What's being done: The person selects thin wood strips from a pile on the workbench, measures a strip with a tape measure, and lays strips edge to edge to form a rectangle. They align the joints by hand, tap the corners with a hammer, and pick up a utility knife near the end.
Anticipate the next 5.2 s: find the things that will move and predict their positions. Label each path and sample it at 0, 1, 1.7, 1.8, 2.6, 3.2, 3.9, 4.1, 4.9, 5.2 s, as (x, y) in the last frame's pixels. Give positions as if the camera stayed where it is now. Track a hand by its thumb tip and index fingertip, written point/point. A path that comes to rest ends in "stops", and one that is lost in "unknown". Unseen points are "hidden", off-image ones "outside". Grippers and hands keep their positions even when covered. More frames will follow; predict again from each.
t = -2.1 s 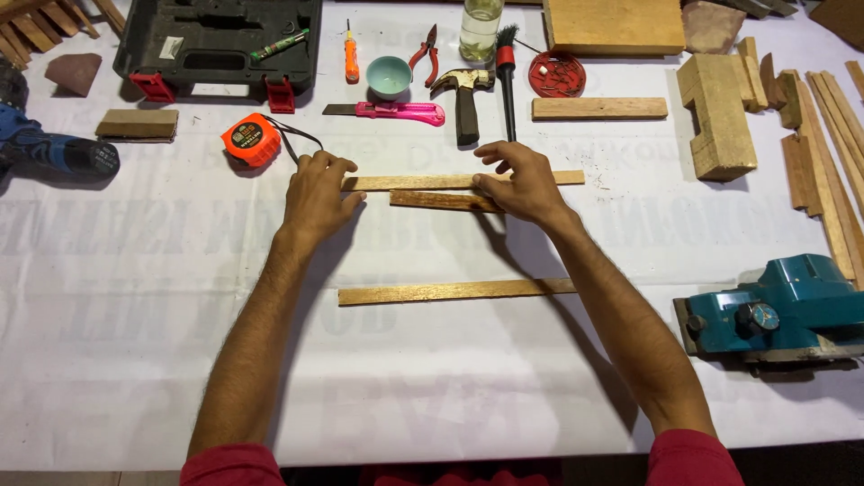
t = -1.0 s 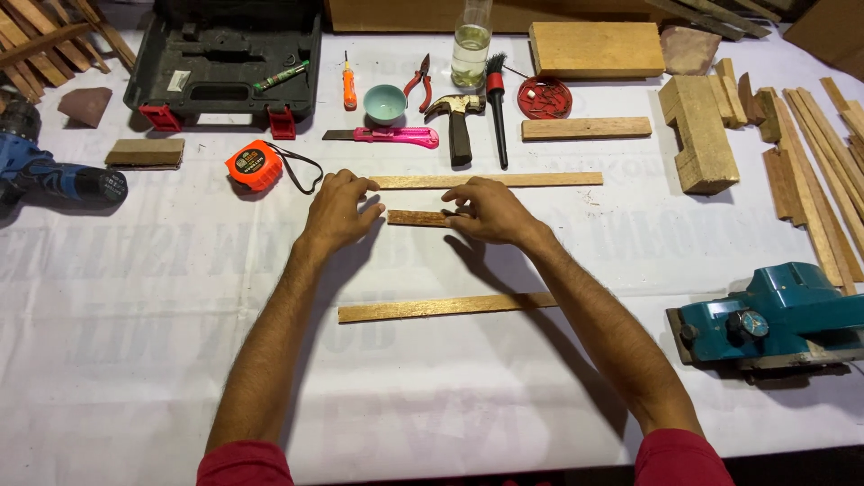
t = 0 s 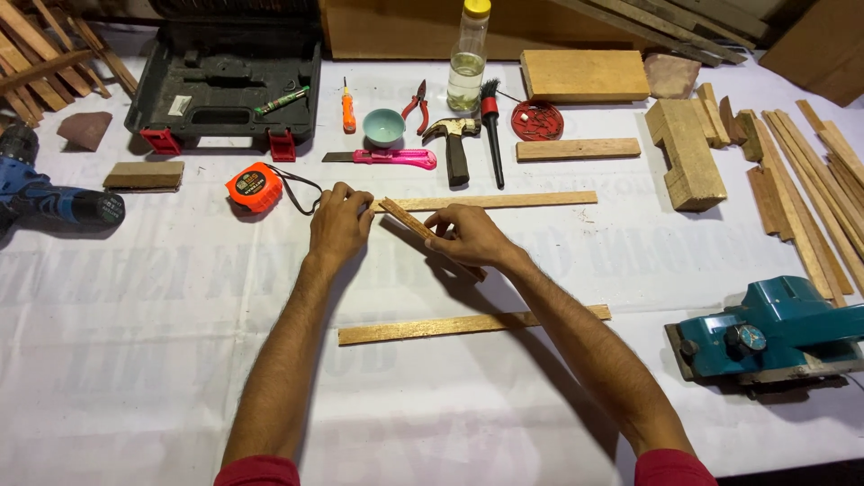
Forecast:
short dark wood strip: (432, 238) (429, 232) (402, 242) (401, 242) (393, 248) (385, 249) (380, 234) (377, 224) (379, 250) (384, 256)
long pale wood strip: (482, 201) (485, 201) (484, 204) (486, 204) (498, 210) (508, 208) stops
long pale wood strip: (475, 324) (475, 324) (475, 324) (475, 324) (475, 324) (475, 324) (480, 285) (490, 274) (501, 263) (503, 262)
left hand: (372, 212)/(370, 200) (373, 212)/(369, 200) (393, 218)/(369, 231) (406, 227)/(377, 238) (400, 234)/(377, 241) (392, 236)/(372, 239) (390, 220)/(364, 218) (384, 209)/(361, 210) (388, 237)/(365, 235) (396, 238)/(368, 242)
right hand: (429, 244)/(429, 226) (423, 231)/(434, 217) (441, 226)/(444, 207) (456, 223)/(454, 205) (489, 220)/(474, 206) (458, 237)/(461, 226) (460, 304)/(451, 285) (471, 290)/(464, 274) (477, 276)/(470, 261) (473, 272)/(468, 257)

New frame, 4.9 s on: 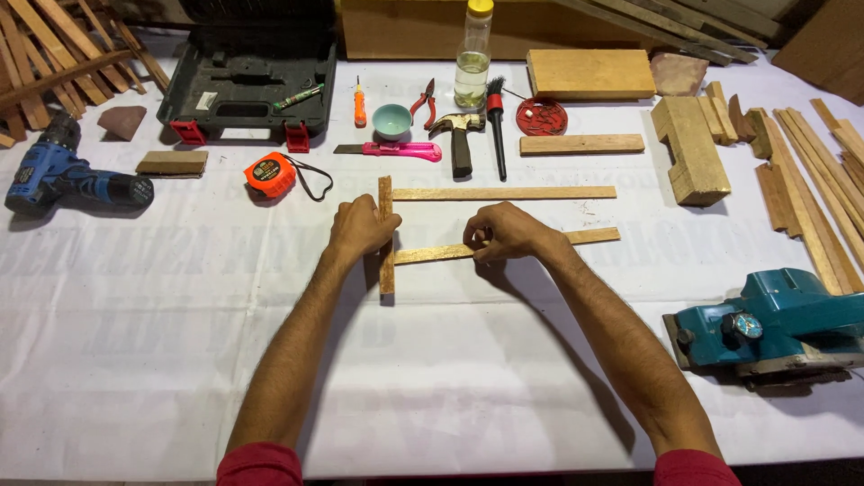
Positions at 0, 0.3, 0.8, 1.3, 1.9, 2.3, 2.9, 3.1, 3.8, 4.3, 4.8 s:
short dark wood strip: (386, 234) (390, 239) (387, 247) (380, 248) (387, 238) (383, 240) (381, 239) (383, 243) (389, 262) (390, 266) (388, 255)
long pale wood strip: (502, 247) (504, 246) (504, 248) (504, 248) (504, 248) (504, 258) stops
left hand: (394, 221)/(374, 220) (402, 223)/(376, 226) (396, 225)/(373, 211) (386, 224)/(365, 210) (393, 215)/(372, 201) (389, 221)/(372, 189) (389, 220)/(371, 187) (389, 206)/(369, 181) (394, 201)/(378, 189) stops
right hand: (479, 258)/(473, 244) (475, 255)/(471, 240) (469, 212)/(462, 196) (462, 205)/(450, 194) (449, 217)/(451, 204) (456, 275)/(447, 255) (456, 282)/(444, 266) (447, 251)/(446, 238) (422, 193)/(417, 182) (419, 195)/(416, 185) (426, 199)/(420, 181)

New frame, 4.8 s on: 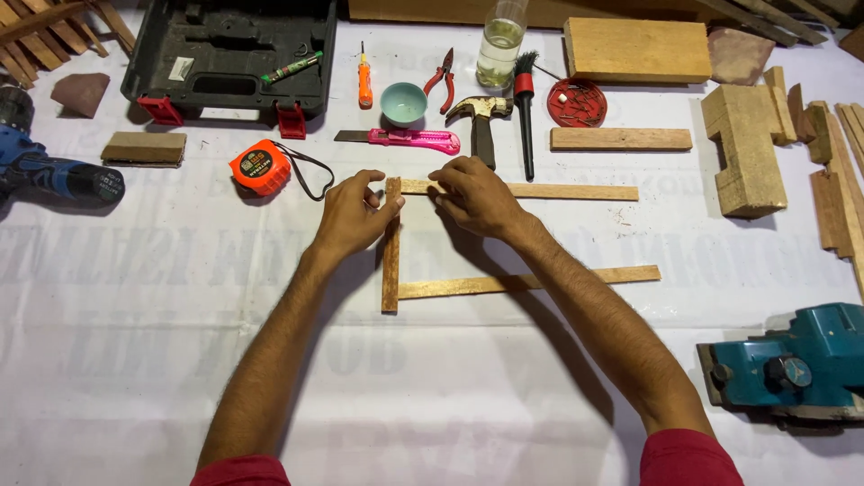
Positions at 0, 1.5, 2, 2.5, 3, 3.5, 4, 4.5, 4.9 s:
left hand: (400, 201)/(381, 178) (396, 316)/(397, 289) (387, 261)/(378, 244) (482, 180)/(472, 164) (562, 118)/(552, 110) (577, 108)/(571, 103) (582, 116)/(576, 106) stops
right hand: (439, 199)/(434, 177) (451, 313)/(439, 293) (483, 296)/(473, 267) (561, 184)/(563, 168) (651, 126)/(649, 117) (632, 114)/(630, 111) (602, 117)/(608, 116) (608, 101)/(608, 98) (600, 111)/(600, 105)

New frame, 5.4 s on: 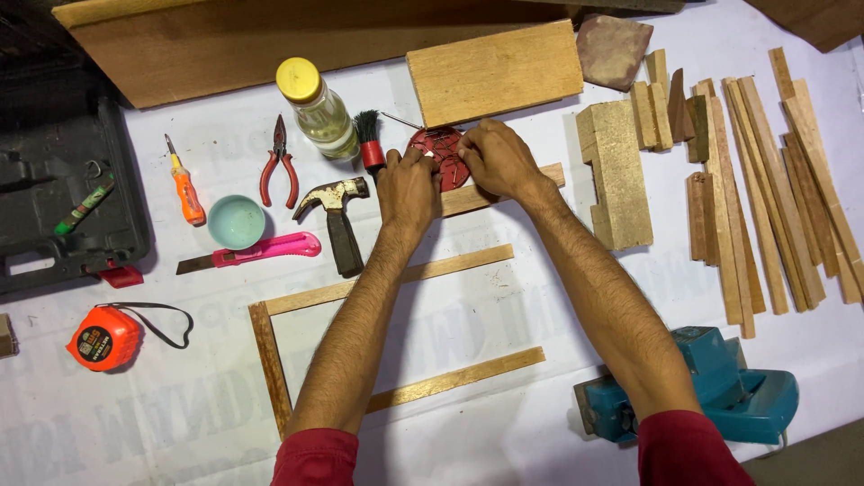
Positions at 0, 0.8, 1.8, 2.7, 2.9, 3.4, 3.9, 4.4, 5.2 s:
claw hammer with black handle: (340, 225) (340, 225) (340, 225) (340, 225) (340, 225) (340, 225) (340, 225) (346, 233) (352, 325)
small metal nail: hidden hidden (404, 250) (335, 432) hidden hidden hidden (233, 296) hidden
left hand: (436, 179)/(431, 169) (434, 179)/(429, 171) (394, 260)/(394, 254) (327, 444)/(320, 441) (291, 453)/(288, 449) (211, 451)/(208, 433) (250, 319)/(254, 307) (230, 300)/(231, 287) (141, 401)/(146, 384)
right hand: (462, 150)/(466, 151) (461, 163)/(465, 159) (411, 251)/(423, 216) (344, 441)/(347, 394) (348, 465)/(351, 424) (398, 414)/(399, 399) (375, 304)/(383, 288) (316, 307)/(342, 234) (288, 431)/(314, 423)

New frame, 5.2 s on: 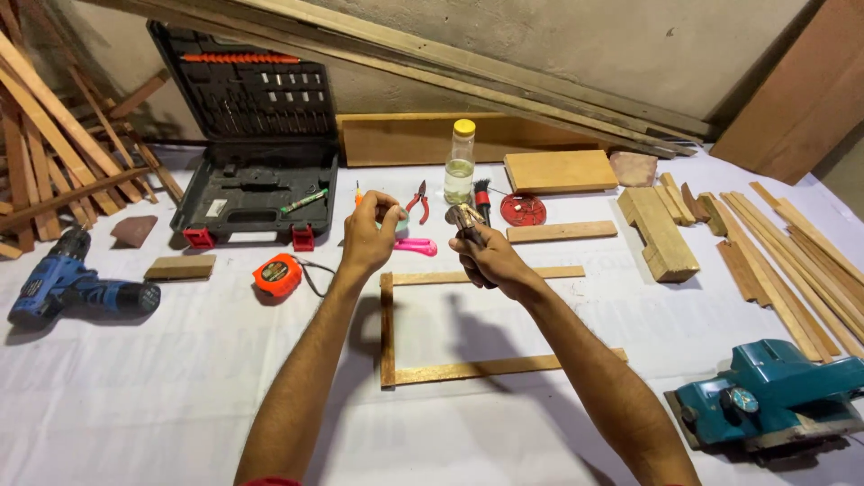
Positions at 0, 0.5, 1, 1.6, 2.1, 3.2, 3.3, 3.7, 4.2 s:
claw hammer with black handle: (471, 243) (441, 281) (428, 277) (431, 278) (429, 278) (386, 272) stops
left hand: (396, 206)/(395, 206) (347, 246)/(345, 243) (361, 282)/(359, 278) (359, 285)/(359, 283) (362, 285)/(362, 283) stops
right hand: (454, 242)/(464, 249) (431, 289)/(428, 295) (414, 278)/(420, 289) (422, 273)/(426, 281) (421, 273)/(425, 283) (379, 279)/(378, 255) (377, 287)/(374, 265) stops

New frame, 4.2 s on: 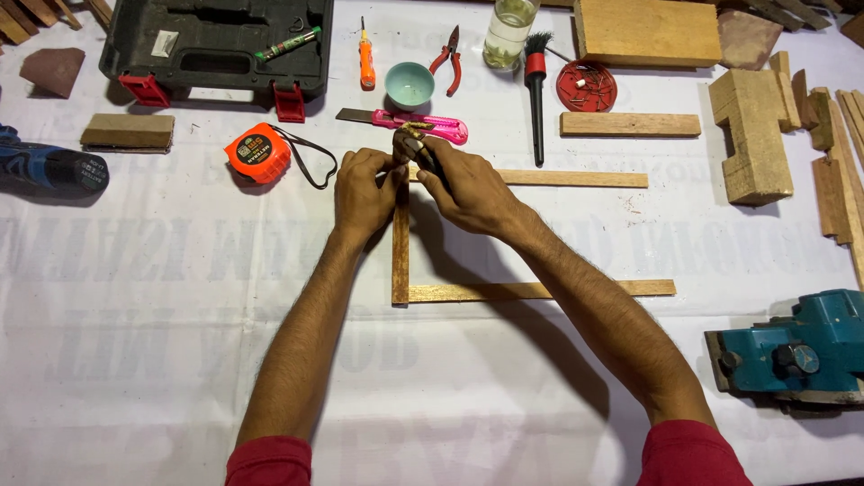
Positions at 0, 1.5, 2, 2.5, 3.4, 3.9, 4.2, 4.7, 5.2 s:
claw hammer with black handle: (429, 161) (617, 180) (695, 226) (688, 225) (680, 221) stops
left hand: (403, 168)/(397, 165) (526, 162)/(521, 151) (699, 237)/(707, 207) (703, 218)/(703, 207) (598, 193)/(605, 172) (402, 172)/(399, 154) (346, 140)/(339, 125) (394, 83)/(388, 65) (584, 92)/(590, 59)
right hand: (422, 176)/(421, 137) (627, 204)/(636, 186) (720, 242)/(746, 234) (717, 241)/(737, 234) (686, 205)/(711, 182) (505, 176)/(514, 155) (449, 140)/(452, 120) (496, 96)/(500, 75) (703, 123)/(719, 105)

